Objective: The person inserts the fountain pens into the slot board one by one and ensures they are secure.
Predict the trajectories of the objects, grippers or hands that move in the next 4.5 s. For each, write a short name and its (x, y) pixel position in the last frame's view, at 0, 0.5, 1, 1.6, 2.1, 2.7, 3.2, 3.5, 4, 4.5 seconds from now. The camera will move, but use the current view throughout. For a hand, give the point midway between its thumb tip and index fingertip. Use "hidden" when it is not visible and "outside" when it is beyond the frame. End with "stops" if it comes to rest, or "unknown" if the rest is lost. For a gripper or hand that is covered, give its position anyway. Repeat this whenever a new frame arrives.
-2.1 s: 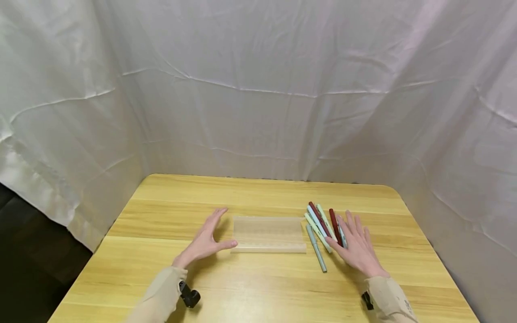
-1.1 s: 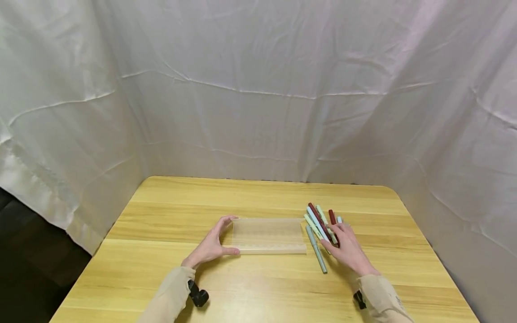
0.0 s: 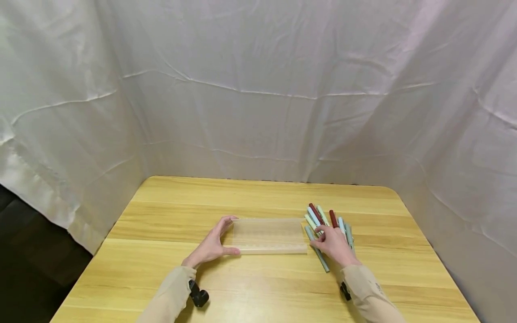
gray-teal fountain pen: (317, 249) (316, 251) (319, 251) (320, 246) (320, 243) (319, 240) (317, 238) (317, 236) (317, 236) (314, 231)
right hand: (313, 238) (313, 242) (318, 243) (318, 241) (315, 233) (314, 232) (315, 227) (315, 227) (315, 223) (315, 220)

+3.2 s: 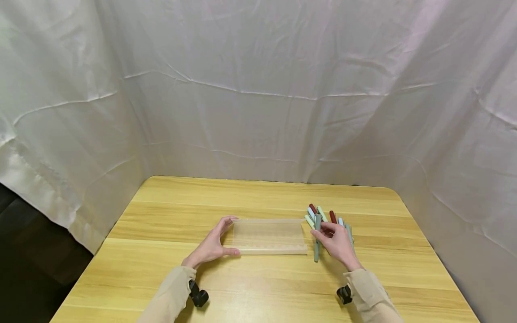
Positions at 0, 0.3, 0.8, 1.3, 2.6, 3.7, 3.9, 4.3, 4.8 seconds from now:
gray-teal fountain pen: (317, 239) (317, 237) (317, 237) (314, 232) (311, 225) (304, 229) stops
right hand: (315, 228) (316, 227) (315, 223) (316, 221) (315, 213) (307, 215) stops

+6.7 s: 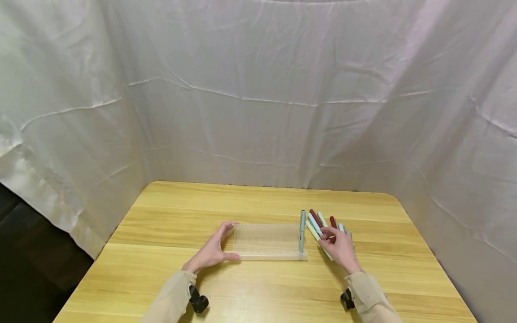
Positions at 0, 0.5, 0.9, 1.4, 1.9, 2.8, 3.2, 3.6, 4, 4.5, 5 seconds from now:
light blue fountain pen: (318, 230) (318, 230) (318, 230) (318, 230) (320, 236) (321, 241) stops

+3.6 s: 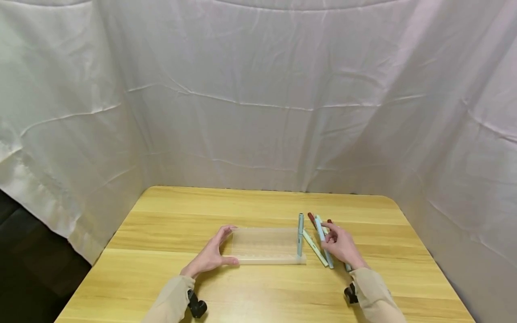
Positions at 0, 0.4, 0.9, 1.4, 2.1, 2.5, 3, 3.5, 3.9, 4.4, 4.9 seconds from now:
light blue fountain pen: (325, 242) (326, 241) (325, 241) (321, 243) (317, 244) (313, 240) (306, 235) (301, 232) (297, 234) stops
right hand: (324, 233) (324, 231) (321, 232) (321, 233) (320, 225) (316, 222) (310, 218) (304, 216) (301, 218) (298, 223) (297, 224)

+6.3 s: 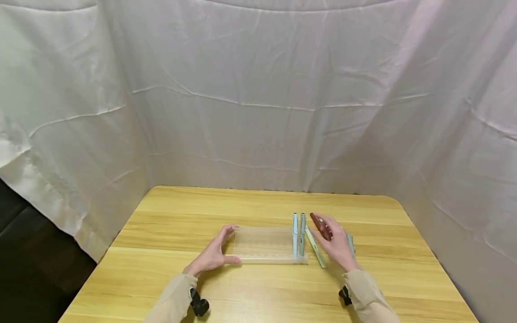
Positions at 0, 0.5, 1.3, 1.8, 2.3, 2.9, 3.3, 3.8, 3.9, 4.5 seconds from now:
right hand: (314, 224) (314, 232) (314, 236) (312, 235) (313, 233) (317, 232) (317, 231) (318, 229) stops

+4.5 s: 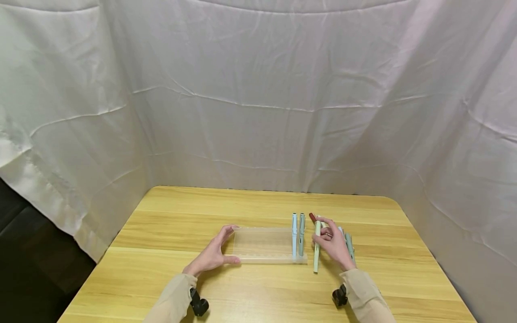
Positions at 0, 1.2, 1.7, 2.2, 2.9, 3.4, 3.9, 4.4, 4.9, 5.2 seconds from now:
pale green fountain pen: (317, 247) (318, 244) (317, 242) (315, 240) (306, 234) (299, 235) (294, 237) (291, 238) stops
right hand: (316, 227) (318, 224) (319, 224) (318, 221) (310, 218) (304, 219) (299, 221) (296, 222) (291, 224) (290, 223)

